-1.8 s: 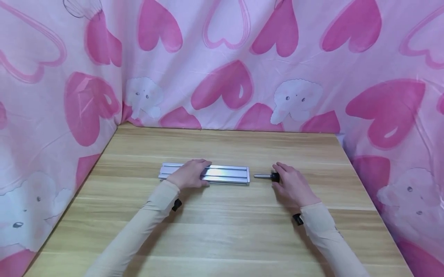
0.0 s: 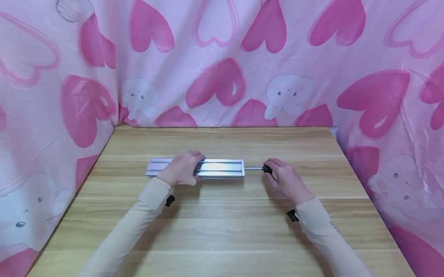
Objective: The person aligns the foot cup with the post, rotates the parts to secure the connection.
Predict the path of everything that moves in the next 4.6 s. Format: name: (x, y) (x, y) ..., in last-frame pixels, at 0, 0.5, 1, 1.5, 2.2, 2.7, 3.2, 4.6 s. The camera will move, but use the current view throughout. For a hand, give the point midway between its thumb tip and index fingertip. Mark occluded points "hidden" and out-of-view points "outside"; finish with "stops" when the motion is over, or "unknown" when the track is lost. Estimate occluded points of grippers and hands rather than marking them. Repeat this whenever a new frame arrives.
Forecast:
black foot cup with threaded stem: (264, 168) (265, 173) (267, 176) (266, 180) (264, 176) (265, 177) stops
right hand: (266, 170) (267, 173) (267, 177) (269, 178) (270, 180) (271, 179) (273, 177) (274, 176)

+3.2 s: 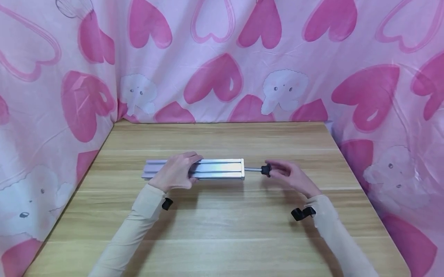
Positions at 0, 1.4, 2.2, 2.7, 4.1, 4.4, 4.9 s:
black foot cup with threaded stem: (263, 170) (264, 169) (263, 165) stops
left hand: (199, 169) (200, 170) (201, 165) stops
right hand: (269, 169) (271, 168) (268, 165) (267, 160) (266, 161) (266, 161) (267, 164)

